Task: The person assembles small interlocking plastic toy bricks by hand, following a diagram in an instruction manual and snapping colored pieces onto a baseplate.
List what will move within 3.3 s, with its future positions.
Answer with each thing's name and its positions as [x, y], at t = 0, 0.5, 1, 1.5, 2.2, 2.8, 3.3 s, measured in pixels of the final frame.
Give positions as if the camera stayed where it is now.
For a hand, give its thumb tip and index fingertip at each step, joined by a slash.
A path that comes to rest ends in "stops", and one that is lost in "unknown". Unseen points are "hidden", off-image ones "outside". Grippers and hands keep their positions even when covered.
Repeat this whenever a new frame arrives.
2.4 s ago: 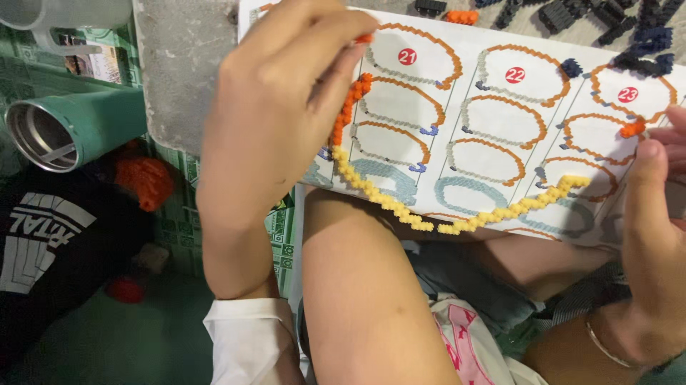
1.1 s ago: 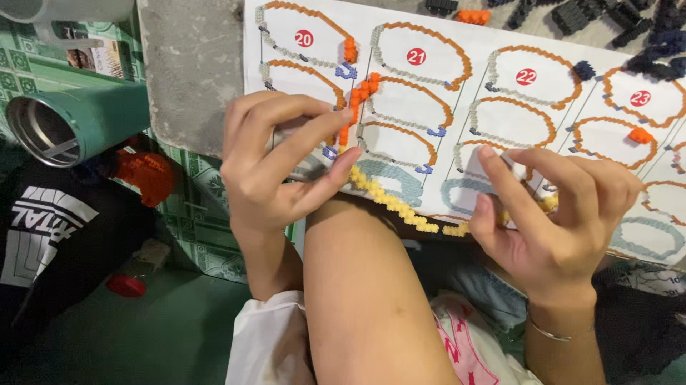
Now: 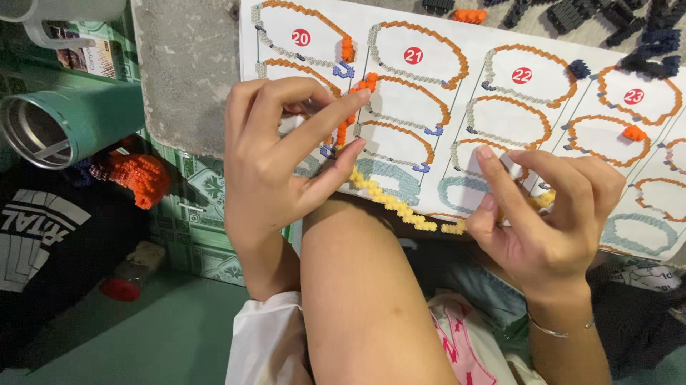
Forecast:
small orange brick: [633, 134] [633, 134] [633, 134] [399, 99] [379, 93] [381, 95] [383, 98]
right hand: [508, 186]/[483, 153] [510, 188]/[481, 156] [621, 161]/[637, 135] [407, 99]/[404, 103] [395, 95]/[386, 96] [389, 95]/[374, 93] [577, 170]/[556, 152]

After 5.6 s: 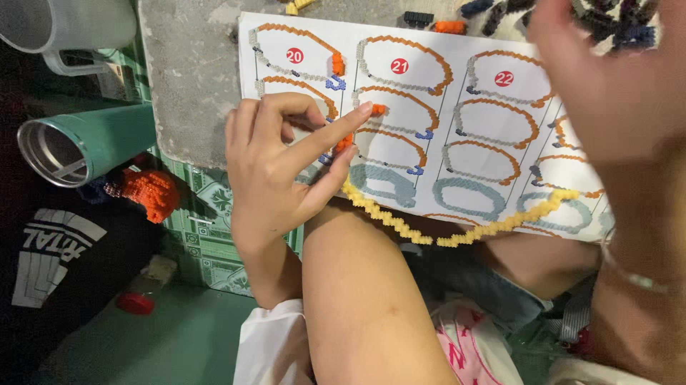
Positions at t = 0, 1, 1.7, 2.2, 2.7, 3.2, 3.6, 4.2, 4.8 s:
right hand: outside/[568, 27] [395, 107]/[386, 104] [400, 101]/[392, 109] [395, 100]/[405, 124] [399, 108]/[394, 112] [397, 102]/[392, 106] [398, 106]/[391, 109] [397, 106]/[394, 114] [399, 108]/[395, 116]

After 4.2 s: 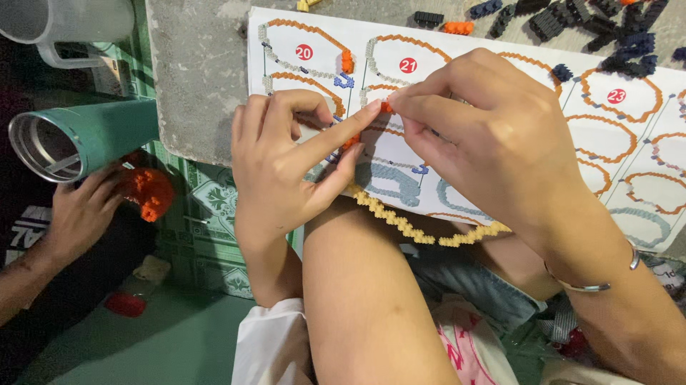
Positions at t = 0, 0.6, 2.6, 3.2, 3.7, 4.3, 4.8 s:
small orange brick: [390, 107] [388, 107] [401, 97] [399, 99] stops
left hand: [352, 132]/[371, 104] [350, 134]/[371, 104] [354, 126]/[372, 97] [375, 113]/[375, 102] [364, 118]/[369, 96] [367, 121]/[371, 96] [357, 131]/[353, 113]

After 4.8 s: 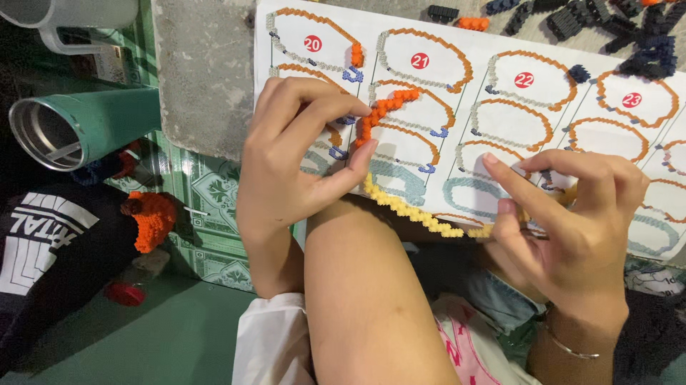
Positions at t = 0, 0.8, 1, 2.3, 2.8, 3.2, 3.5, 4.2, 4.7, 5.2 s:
left hand: [369, 131]/[365, 112] [370, 116]/[365, 103] [369, 116]/[366, 102] [337, 122]/[364, 118] [337, 121]/[365, 115] [344, 121]/[374, 114] [348, 119]/[375, 114] [347, 119]/[374, 111] [373, 123]/[383, 100] [373, 117]/[385, 99]

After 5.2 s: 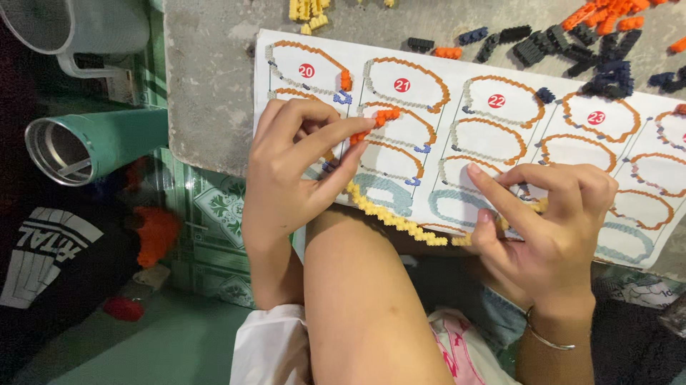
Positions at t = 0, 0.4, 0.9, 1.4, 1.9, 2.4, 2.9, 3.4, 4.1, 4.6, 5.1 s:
small orange brick: [381, 117] hidden hidden hidden hidden hidden hidden hidden hidden hidden [395, 123]
small orange brick: [391, 113] [394, 114] [389, 120] [390, 120] [391, 124] [392, 127] [392, 127] [392, 127] [392, 126] [393, 125] [400, 119]
small orange brick: hidden hidden hidden hidden [433, 100] [398, 119] [397, 119] [398, 120] [396, 121] [401, 119] [409, 117]
left hand: [360, 134]/[370, 118] [372, 136]/[383, 105] [363, 131]/[382, 112] [366, 133]/[381, 111] [375, 126]/[383, 111] [379, 133]/[384, 115] [379, 131]/[384, 117] [379, 133]/[383, 118] [377, 132]/[385, 118] [381, 129]/[382, 123] [382, 127]/[386, 117]
right hand: [493, 204]/[471, 175] [502, 204]/[475, 176] [501, 199]/[483, 176] outside/[561, 7] [433, 99]/[441, 100] [414, 127]/[411, 131] [411, 127]/[411, 130] [411, 127]/[412, 131] [418, 132]/[411, 126] [448, 132]/[411, 116] [478, 205]/[465, 174]

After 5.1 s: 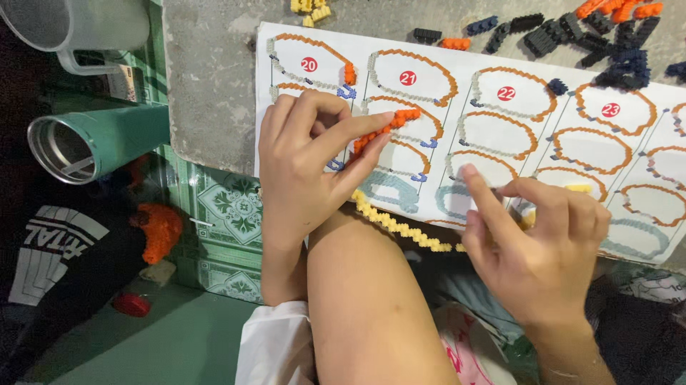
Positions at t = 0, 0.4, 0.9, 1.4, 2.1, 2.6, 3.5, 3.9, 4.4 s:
left hand: [385, 124]/[389, 113] [378, 119]/[382, 107] [380, 134]/[374, 106] [373, 141]/[368, 125] [370, 138]/[371, 125] [370, 135]/[371, 125] [368, 130]/[374, 121] [371, 129]/[382, 122] [370, 126]/[396, 102]
right hand: [483, 203]/[470, 171] [471, 211]/[483, 174] [464, 227]/[479, 175] [464, 225]/[476, 175] [463, 221]/[479, 172] [464, 218]/[479, 171] [468, 219]/[482, 171] [469, 221]/[484, 170] [474, 219]/[486, 175]

